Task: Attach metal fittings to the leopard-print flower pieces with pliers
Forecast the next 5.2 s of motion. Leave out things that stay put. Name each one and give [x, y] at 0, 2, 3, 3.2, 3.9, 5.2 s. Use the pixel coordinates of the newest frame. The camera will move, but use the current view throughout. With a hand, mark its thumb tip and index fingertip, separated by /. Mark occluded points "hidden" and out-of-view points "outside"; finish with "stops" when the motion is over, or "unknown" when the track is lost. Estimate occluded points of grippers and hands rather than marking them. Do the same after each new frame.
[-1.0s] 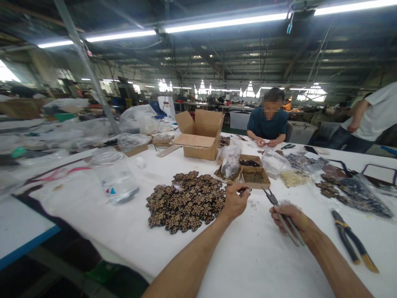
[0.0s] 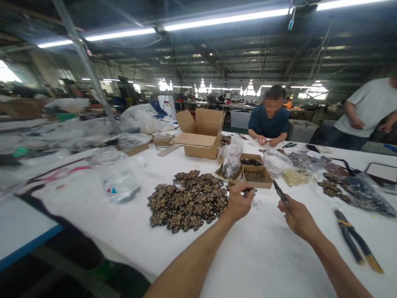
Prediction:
gray long-nose pliers: [284, 199] [283, 230] stops
yellow-and-black pliers: [352, 235] [352, 230] [287, 196] [288, 195] [277, 202] [279, 202]
left hand: [255, 192]/[255, 191] [253, 194]/[255, 196] [255, 193]/[255, 195] [255, 193]/[256, 194] [257, 194]/[258, 194] [259, 198]/[260, 198]
right hand: [281, 202]/[278, 196] [344, 218]/[357, 226] [282, 202]/[279, 188] [282, 204]/[281, 186] [285, 213]/[275, 189] [289, 211]/[276, 193]

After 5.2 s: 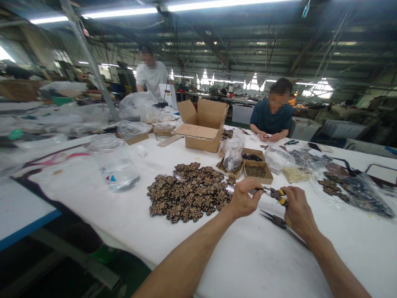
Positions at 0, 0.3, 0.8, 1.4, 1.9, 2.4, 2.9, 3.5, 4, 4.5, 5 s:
yellow-and-black pliers: [282, 198] [284, 198] [284, 198] [283, 198] [284, 198] [284, 198] [290, 195] [271, 221] [270, 233] stops
leopard-print flower piece: [255, 191] [256, 192] [257, 193] [258, 194] [258, 195] [257, 193] [259, 192] [245, 175] [239, 179] [235, 181] [242, 185]
left hand: [263, 193]/[264, 193] [264, 193]/[265, 194] [265, 194]/[266, 195] [264, 195]/[266, 196] [263, 196]/[263, 198] [264, 194]/[264, 195] [267, 193]/[267, 194] [250, 176]/[251, 176] [244, 179]/[246, 179] [240, 181]/[242, 181] [247, 186]/[249, 187]
right hand: [292, 207]/[280, 188] [293, 205]/[282, 190] [293, 204]/[282, 191] [293, 203]/[282, 190] [295, 204]/[283, 189] [294, 204]/[285, 193] [282, 197]/[283, 192] [271, 228]/[276, 225] [259, 198]/[258, 197] [249, 198]/[249, 200] [258, 191]/[260, 196]

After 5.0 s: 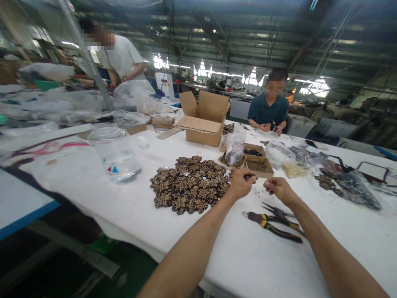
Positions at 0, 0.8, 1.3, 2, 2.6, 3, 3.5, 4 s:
leopard-print flower piece: [250, 177] [273, 189] stops
small silver metal fitting: [264, 185] [279, 189] [277, 189] [279, 186] [278, 187] [278, 188] stops
left hand: [255, 178]/[256, 179] [277, 189]/[277, 190] [276, 190]/[276, 191] [276, 188]/[277, 189] [275, 190]/[276, 191] stops
right hand: [264, 183]/[265, 188] [279, 189]/[279, 193] [277, 189]/[281, 195] [280, 185]/[280, 190] [282, 188]/[281, 188] [282, 189]/[280, 190] [283, 192]/[279, 192] [278, 190]/[280, 196]

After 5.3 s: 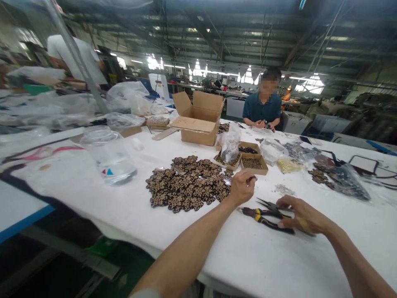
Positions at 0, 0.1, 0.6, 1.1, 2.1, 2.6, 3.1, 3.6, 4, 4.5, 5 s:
yellow-and-black pliers: [265, 217] [267, 220] [273, 210] [282, 191] stops
leopard-print flower piece: [252, 179] [252, 181] [244, 178] [253, 181] [261, 184] stops
left hand: [255, 181]/[256, 183] [255, 181]/[256, 183] [247, 177]/[248, 179] [256, 180]/[257, 182] [263, 186]/[265, 187] stops
right hand: [283, 226]/[279, 209] [282, 230]/[277, 211] [277, 219]/[273, 209] [277, 193]/[272, 192] [287, 197]/[279, 178] [289, 196]/[280, 178] [290, 195]/[281, 179] [290, 193]/[283, 183] [288, 192]/[283, 184] stops

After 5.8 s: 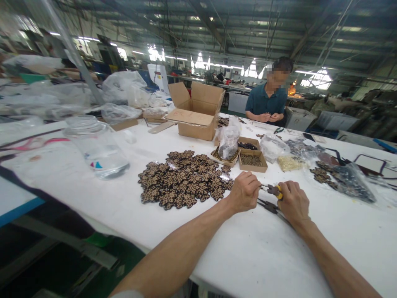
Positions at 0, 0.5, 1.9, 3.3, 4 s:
yellow-and-black pliers: [279, 192] [286, 189] [287, 192] [280, 196] [281, 196]
right hand: [284, 194]/[280, 188] [288, 197]/[284, 185] [292, 199]/[287, 188] [288, 202]/[280, 193] [289, 204]/[281, 193]

